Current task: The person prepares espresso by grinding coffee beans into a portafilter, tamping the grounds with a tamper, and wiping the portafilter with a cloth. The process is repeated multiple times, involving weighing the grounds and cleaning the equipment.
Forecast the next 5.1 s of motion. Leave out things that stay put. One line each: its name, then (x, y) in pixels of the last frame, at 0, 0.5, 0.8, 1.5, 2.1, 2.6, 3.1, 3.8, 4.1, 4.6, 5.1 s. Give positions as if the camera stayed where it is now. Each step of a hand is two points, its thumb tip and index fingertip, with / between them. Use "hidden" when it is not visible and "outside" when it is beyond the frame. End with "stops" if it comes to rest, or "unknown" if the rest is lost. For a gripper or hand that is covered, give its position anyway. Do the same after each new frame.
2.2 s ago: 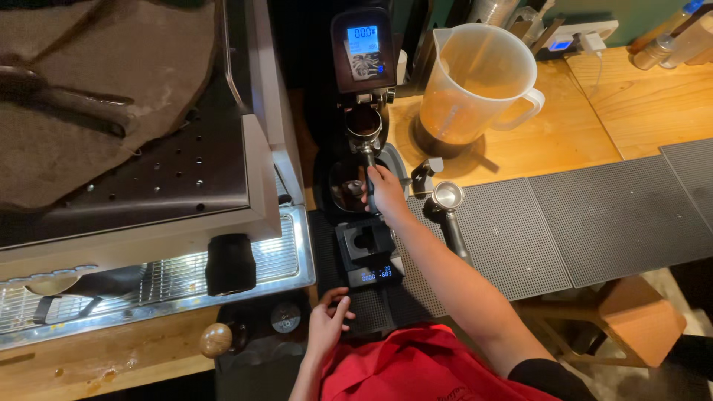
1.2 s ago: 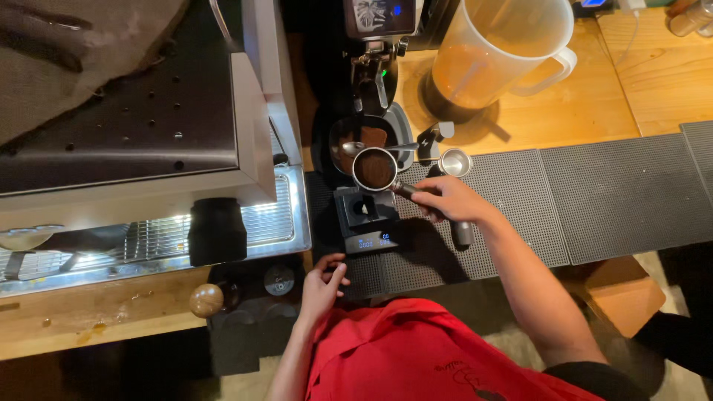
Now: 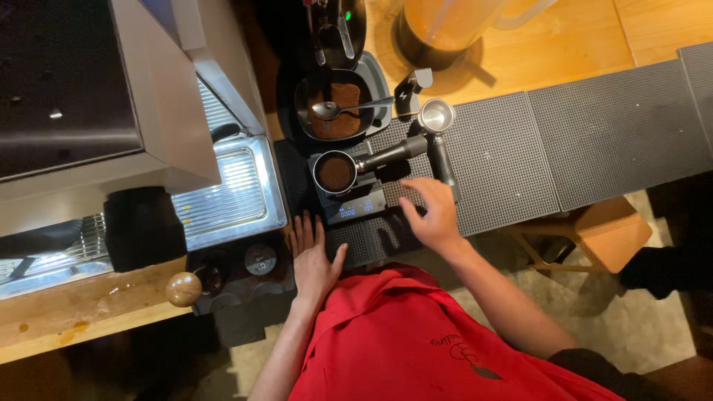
black-handled portafilter: (367, 163) (367, 163) (362, 159) (305, 291) (282, 320) (284, 311) (285, 309) (283, 311) (284, 307) (282, 311) (272, 320)
black and silver dosing ring: (334, 172) (334, 172) (336, 172) (286, 262) (264, 304) (322, 252) stops
round dark metal coffee distributor: (260, 261) (260, 261) (260, 261) (260, 261) (260, 261) (265, 256) (242, 319) (258, 302) (258, 303) (260, 275) (252, 263)
left hand: (348, 246)/(319, 218) (345, 246)/(318, 220) (344, 244)/(318, 217) (227, 322)/(225, 311) (266, 329)/(264, 280) (293, 274)/(291, 238) (252, 335)/(248, 290) (277, 315)/(246, 299) (266, 319)/(257, 279) (271, 290)/(272, 254) (275, 351)/(269, 330)
right hand: (399, 197)/(398, 184) (371, 108)/(385, 73) (358, 154)/(384, 154) (305, 319)/(305, 332) (273, 347)/(272, 362) (291, 339)/(293, 353) (292, 334)/(295, 345) (291, 336)/(295, 347) (291, 334)/(294, 345) (289, 337)/(290, 346) (263, 349)/(282, 357)

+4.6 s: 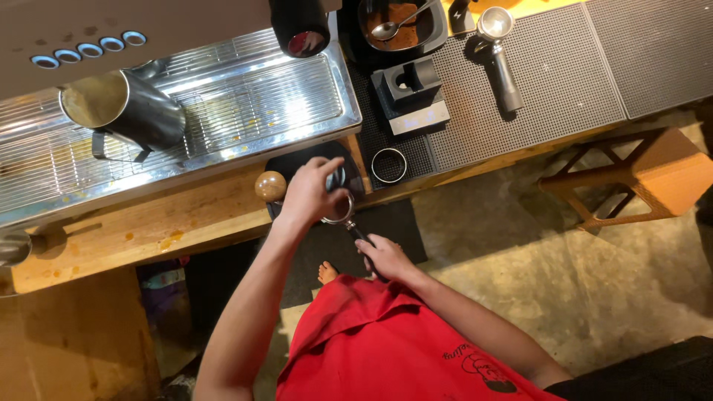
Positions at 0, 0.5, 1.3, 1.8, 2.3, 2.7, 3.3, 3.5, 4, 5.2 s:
black-handled portafilter: (350, 226) (340, 232) (336, 231) (336, 232) (346, 245) (339, 237) (343, 229) (351, 226) (324, 232) (122, 134)
wooden-handled tamper: (271, 186) (271, 186) (324, 210) (325, 211) (313, 212) (320, 213) (257, 185) (263, 184) stops
stainless steel pitcher: (123, 111) (123, 111) (123, 111) (123, 111) (123, 111) (123, 111) (123, 111) (123, 111) (123, 111) (110, 124)
left hand: (344, 194)/(344, 160) (350, 250)/(339, 242) (339, 247)/(351, 254) (338, 250)/(350, 254) (346, 251)/(353, 252) (342, 249)/(354, 251) (349, 241)/(359, 237) (363, 232)/(370, 231) (337, 241)/(330, 218) (105, 155)/(109, 145)
right hand: (361, 243)/(361, 254) (342, 243)/(357, 257) (329, 217)/(316, 209) (326, 222)/(320, 210) (268, 225)/(289, 191) (333, 231)/(314, 216) (252, 197)/(253, 190) (286, 201)/(293, 184) (332, 238)/(346, 245) (85, 150)/(121, 111)

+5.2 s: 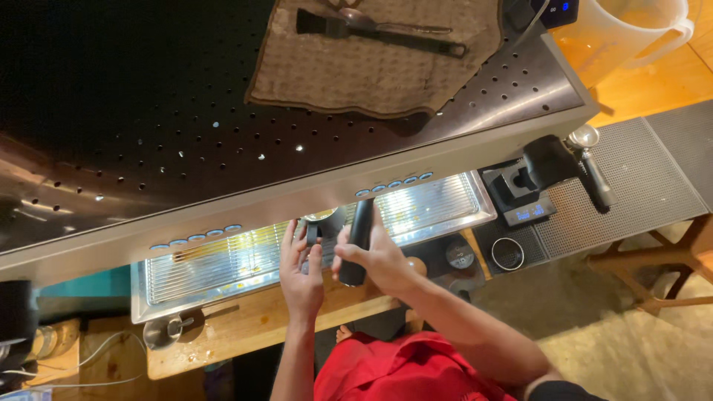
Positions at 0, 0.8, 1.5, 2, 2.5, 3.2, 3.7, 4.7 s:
gray-handled portafilter: (589, 165) (589, 165) (589, 165) (589, 165) (589, 156) (541, 174) stops
black and silver dosing ring: (507, 254) (507, 254) (507, 254) (507, 254) (507, 254) (519, 238) (523, 177) (506, 182)
stainless steel pitcher: (324, 222) (374, 223) (395, 204) stops
left hand: (318, 247)/(319, 239) (371, 246)/(367, 226) (381, 257)/(369, 251) (579, 255)/(583, 230) (605, 234)/(596, 221) (544, 240)/(522, 204) (558, 183)/(538, 144) (526, 253)/(491, 226)
right hand: (334, 248)/(353, 214) (390, 238)/(373, 197) (455, 261)/(453, 235) (594, 249)/(594, 237) (589, 170)/(594, 163) (556, 173)/(557, 164) (566, 217)/(559, 195) (560, 214)/(561, 192)

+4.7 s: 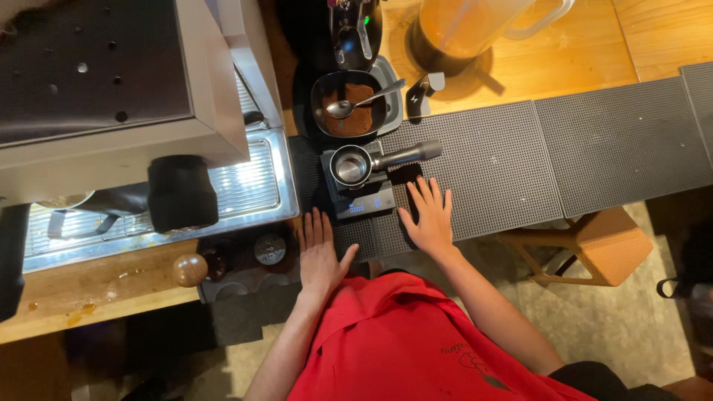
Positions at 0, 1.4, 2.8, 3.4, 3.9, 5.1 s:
gray-handled portafilter: (381, 162) (357, 68) stops
black and silver dosing ring: (350, 165) (349, 29) (351, 18) stops
left hand: (358, 248)/(325, 215) (353, 238)/(323, 212) stops
right hand: (400, 209)/(409, 183) (366, 94)/(357, 108) (400, 206)/(406, 175) (400, 206)/(410, 174) (404, 205)/(411, 180) (402, 207)/(409, 181)

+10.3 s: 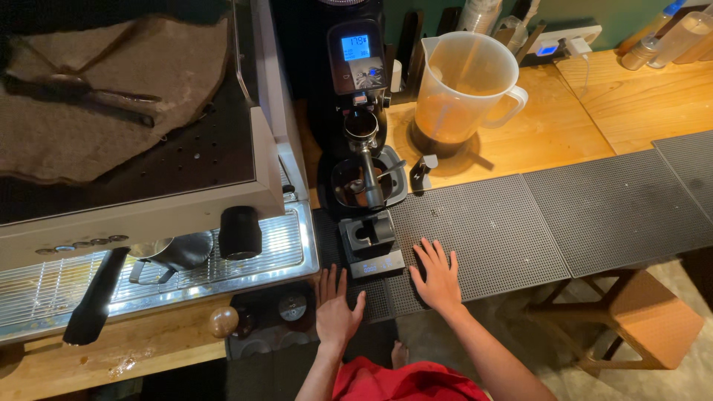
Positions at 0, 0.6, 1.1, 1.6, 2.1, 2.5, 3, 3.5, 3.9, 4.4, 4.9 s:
left hand: (363, 293)/(345, 270) (363, 292)/(345, 269) (363, 292)/(345, 270) (363, 292)/(345, 270) (363, 292)/(345, 270) (363, 293)/(345, 270) (333, 340)/(328, 328) outside outside (174, 371)/(172, 355) (135, 295)/(131, 284)
right hand: (412, 268)/(415, 246) (412, 268)/(416, 247) (412, 267)/(416, 247) (412, 268)/(416, 247) (412, 268)/(415, 247) (412, 268)/(416, 250) (358, 310)/(350, 310) outside outside (236, 358)/(235, 348) (168, 304)/(194, 267)

